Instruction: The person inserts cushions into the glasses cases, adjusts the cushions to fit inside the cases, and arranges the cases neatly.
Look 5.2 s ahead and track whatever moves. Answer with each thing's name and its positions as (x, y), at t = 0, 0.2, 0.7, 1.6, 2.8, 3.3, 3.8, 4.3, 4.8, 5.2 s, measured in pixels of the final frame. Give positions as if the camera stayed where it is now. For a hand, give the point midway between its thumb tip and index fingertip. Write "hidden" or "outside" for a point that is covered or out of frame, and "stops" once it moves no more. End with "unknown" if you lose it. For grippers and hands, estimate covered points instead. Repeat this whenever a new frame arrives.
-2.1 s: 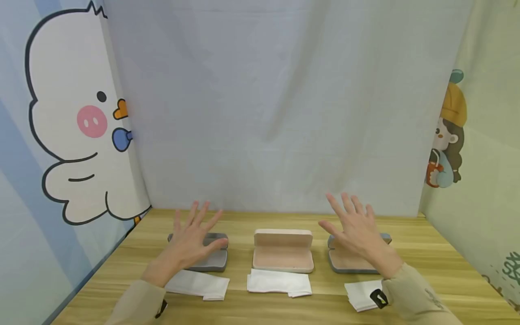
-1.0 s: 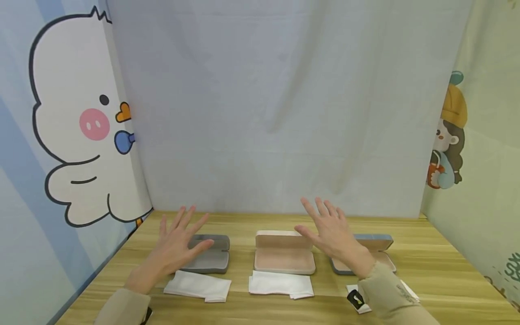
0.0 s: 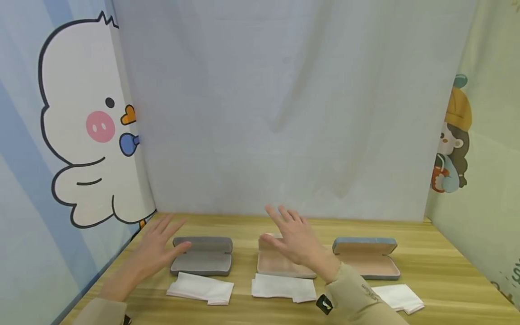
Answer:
folded white cloth: (201, 288) (201, 288) (201, 288) (201, 288) (200, 289) (197, 279) (198, 263) stops
left hand: (189, 227) (186, 228) (168, 245) (176, 276) (179, 281) (174, 268) (174, 255) stops
right hand: (260, 217) (254, 220) (244, 233) (229, 285) (223, 288) (219, 273) (220, 258) stops

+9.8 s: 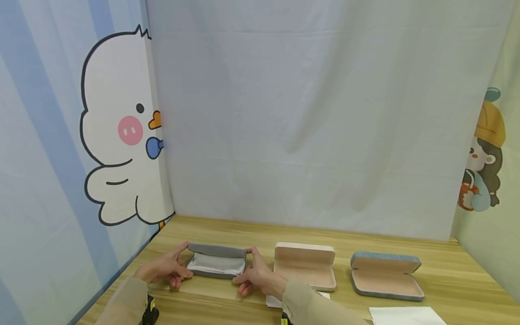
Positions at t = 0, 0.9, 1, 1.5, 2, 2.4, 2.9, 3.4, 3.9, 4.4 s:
left hand: (192, 252) (197, 255) (197, 255) (196, 255) (196, 252) (202, 248) (220, 250) (240, 259) (255, 269) (264, 279)
right hand: (236, 260) (236, 259) (236, 259) (235, 260) (238, 256) (241, 251) (250, 250) (266, 255) (296, 263) (317, 283)

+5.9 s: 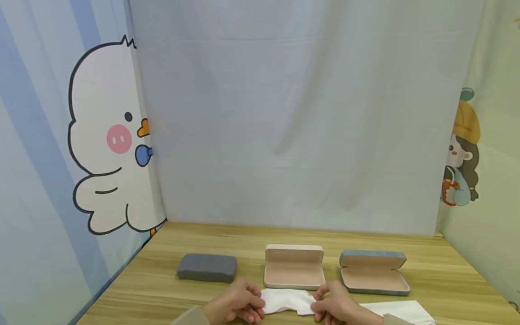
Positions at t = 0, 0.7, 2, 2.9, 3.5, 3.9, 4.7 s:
folded white cloth: (288, 302) (290, 288) (293, 271) (294, 273) (294, 274) (294, 275) (288, 274)
left hand: (260, 293) (259, 282) (265, 265) (270, 266) (266, 270) (265, 266) (261, 267)
right hand: (306, 297) (308, 283) (310, 267) (311, 267) (314, 269) (310, 269) (308, 264)

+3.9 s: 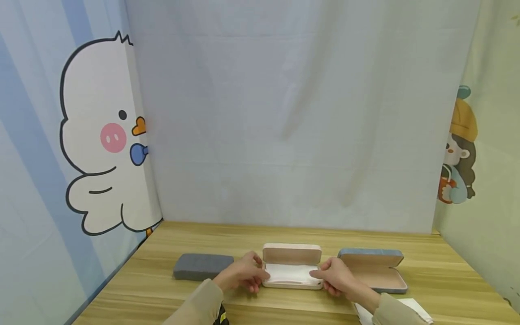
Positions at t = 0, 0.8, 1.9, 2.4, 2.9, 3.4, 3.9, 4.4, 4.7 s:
cream glasses case: (292, 262) (287, 261) (285, 261) (286, 261) (285, 261) (286, 262) (286, 272) stops
right hand: (308, 268) (305, 263) (303, 263) (304, 263) (303, 265) (305, 264) (302, 266) (305, 263) (317, 255)

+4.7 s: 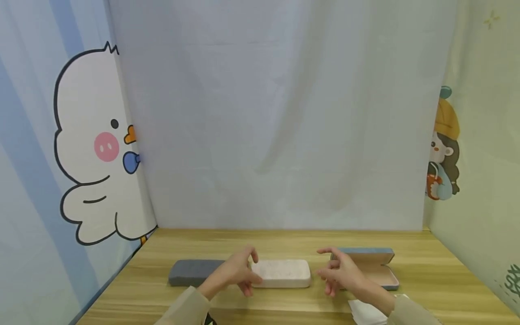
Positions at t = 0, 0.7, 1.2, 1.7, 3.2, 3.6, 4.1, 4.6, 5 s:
folded white cloth: (368, 311) (368, 311) (368, 311) (385, 308) (369, 280) (365, 271) (364, 274) stops
left hand: (260, 267) (327, 302) (342, 303) (348, 301) (337, 275) (333, 265) (332, 267) (327, 273) (331, 275)
right hand: (311, 255) (372, 267) (397, 290) (396, 295) (387, 276) (379, 267) (375, 269) (377, 267) (381, 270)

